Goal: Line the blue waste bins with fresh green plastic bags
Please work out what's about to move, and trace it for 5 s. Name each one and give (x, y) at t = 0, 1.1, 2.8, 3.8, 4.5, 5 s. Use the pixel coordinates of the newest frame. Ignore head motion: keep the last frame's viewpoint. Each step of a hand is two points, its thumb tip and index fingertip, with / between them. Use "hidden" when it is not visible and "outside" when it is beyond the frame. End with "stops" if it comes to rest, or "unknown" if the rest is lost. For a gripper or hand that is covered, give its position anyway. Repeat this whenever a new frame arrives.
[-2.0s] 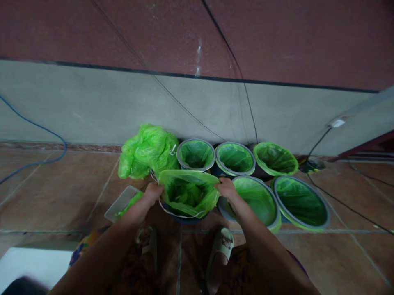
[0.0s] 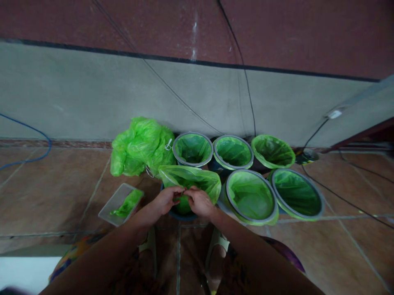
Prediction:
green drawstring trash bag: (190, 185) (189, 193) (185, 189) (187, 195) (187, 202) (186, 202)
left hand: (182, 192)/(183, 191) (182, 195)/(183, 188) (188, 190)/(188, 184) (180, 172)/(182, 178) (201, 193)/(196, 201) (193, 179)/(192, 188)
right hand: (189, 200)/(181, 198) (198, 183)/(199, 179) (185, 188)/(189, 196) (199, 169)/(206, 179) (198, 169)/(195, 167) (196, 190)/(195, 195)

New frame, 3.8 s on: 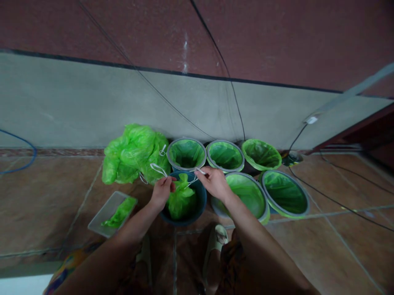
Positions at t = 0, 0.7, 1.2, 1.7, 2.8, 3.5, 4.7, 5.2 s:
left hand: (175, 177)/(177, 182) (196, 196)/(191, 205) (187, 183)/(187, 192) (186, 195)/(189, 198) (174, 179)/(172, 186) (187, 186)/(184, 189) (181, 180)/(186, 175) (183, 181)/(182, 177)
right hand: (193, 173)/(200, 182) (192, 173)/(189, 171) (190, 193)/(190, 199) (188, 184)/(181, 185) (199, 186)/(196, 188) (183, 177)/(187, 185) (183, 179)/(179, 181) (186, 181)/(185, 186)

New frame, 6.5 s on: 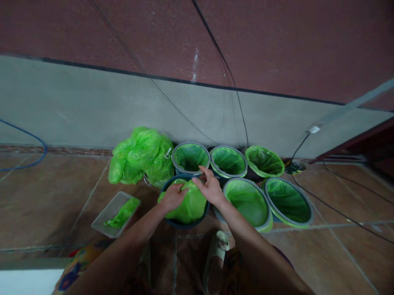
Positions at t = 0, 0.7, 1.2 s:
green drawstring trash bag: (187, 205) (191, 209) (184, 218)
left hand: (188, 189)/(187, 195) (190, 194)/(193, 178) (185, 181)/(183, 191)
right hand: (193, 180)/(197, 169) (195, 175)/(193, 179) (183, 199)/(181, 187)

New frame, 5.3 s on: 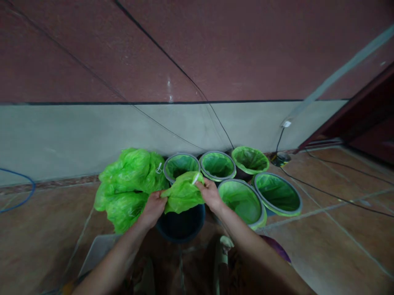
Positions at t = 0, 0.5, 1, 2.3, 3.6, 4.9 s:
green drawstring trash bag: (183, 193) (187, 190) (183, 195) (188, 197) (172, 189) (176, 188)
left hand: (171, 199)/(176, 199) (156, 184)/(156, 185) unknown
right hand: (195, 181)/(194, 184) (235, 162)/(234, 167) (226, 167)/(228, 171) unknown

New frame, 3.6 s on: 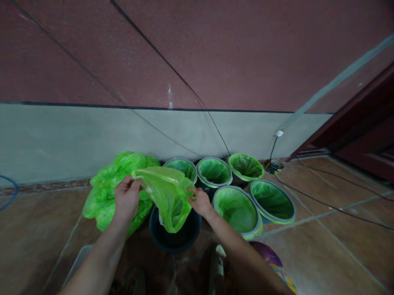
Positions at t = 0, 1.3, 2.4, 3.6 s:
green drawstring trash bag: (169, 195) (173, 195) (173, 182) (172, 183)
right hand: (189, 199)/(189, 191) (205, 180)/(203, 178) (229, 172)/(232, 165) (237, 172)/(232, 167)

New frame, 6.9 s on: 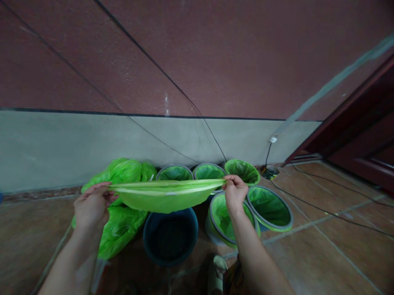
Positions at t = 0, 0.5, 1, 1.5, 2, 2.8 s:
green drawstring trash bag: (166, 195) (166, 195) (166, 195) (166, 195) (165, 200) (169, 213)
left hand: (110, 189)/(108, 186) (111, 188)/(109, 186) (113, 188)/(109, 186) (113, 187)/(108, 186) (115, 193)/(113, 194) (158, 209)/(158, 207)
right hand: (228, 182)/(225, 179) (227, 181)/(224, 179) (228, 181)/(225, 179) (227, 182)/(224, 179) (225, 183)/(221, 181) (192, 227)/(186, 233)

